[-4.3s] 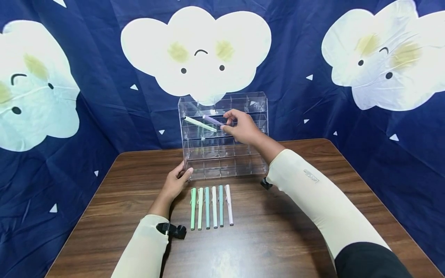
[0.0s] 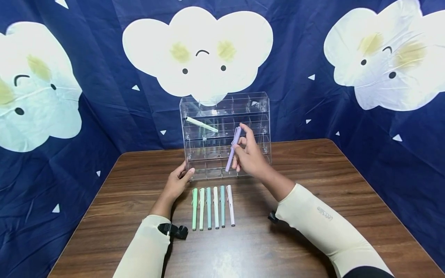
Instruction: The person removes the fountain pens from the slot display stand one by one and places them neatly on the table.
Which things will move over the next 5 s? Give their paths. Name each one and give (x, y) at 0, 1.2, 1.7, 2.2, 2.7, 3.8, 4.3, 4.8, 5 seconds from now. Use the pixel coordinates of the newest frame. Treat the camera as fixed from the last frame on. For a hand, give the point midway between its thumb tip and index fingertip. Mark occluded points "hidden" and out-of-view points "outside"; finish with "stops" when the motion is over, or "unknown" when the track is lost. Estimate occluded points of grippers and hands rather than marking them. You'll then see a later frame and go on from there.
purple fountain pen: (234, 148) (239, 193) (240, 200) (239, 204) stops
right hand: (232, 133) (231, 180) (231, 189) (230, 193) (230, 194) (230, 191) (227, 180) (216, 156) (209, 142)

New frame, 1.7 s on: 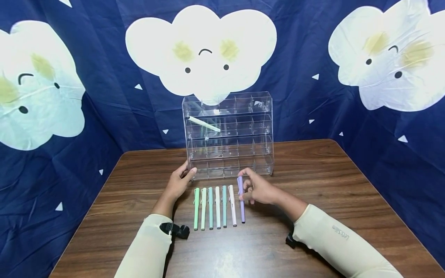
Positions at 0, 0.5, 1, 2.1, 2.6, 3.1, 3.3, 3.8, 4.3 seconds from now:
right hand: (233, 189) (232, 193) (232, 194) (232, 191) (229, 180) (218, 156) (212, 142) (206, 122) (199, 123)

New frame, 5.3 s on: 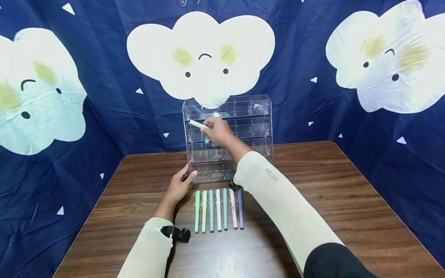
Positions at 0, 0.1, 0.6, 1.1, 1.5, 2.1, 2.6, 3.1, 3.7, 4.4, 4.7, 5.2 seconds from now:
pale green fountain pen: (204, 127) (204, 127) (204, 126) (203, 120) (205, 111) (209, 124) (223, 144) (236, 159) (245, 181) (248, 203) (248, 206) (248, 207)
right hand: (196, 127) (195, 127) (195, 129) (195, 121) (196, 111) (201, 124) (215, 144) (230, 144) (236, 167) (240, 190) (240, 193) (240, 195)

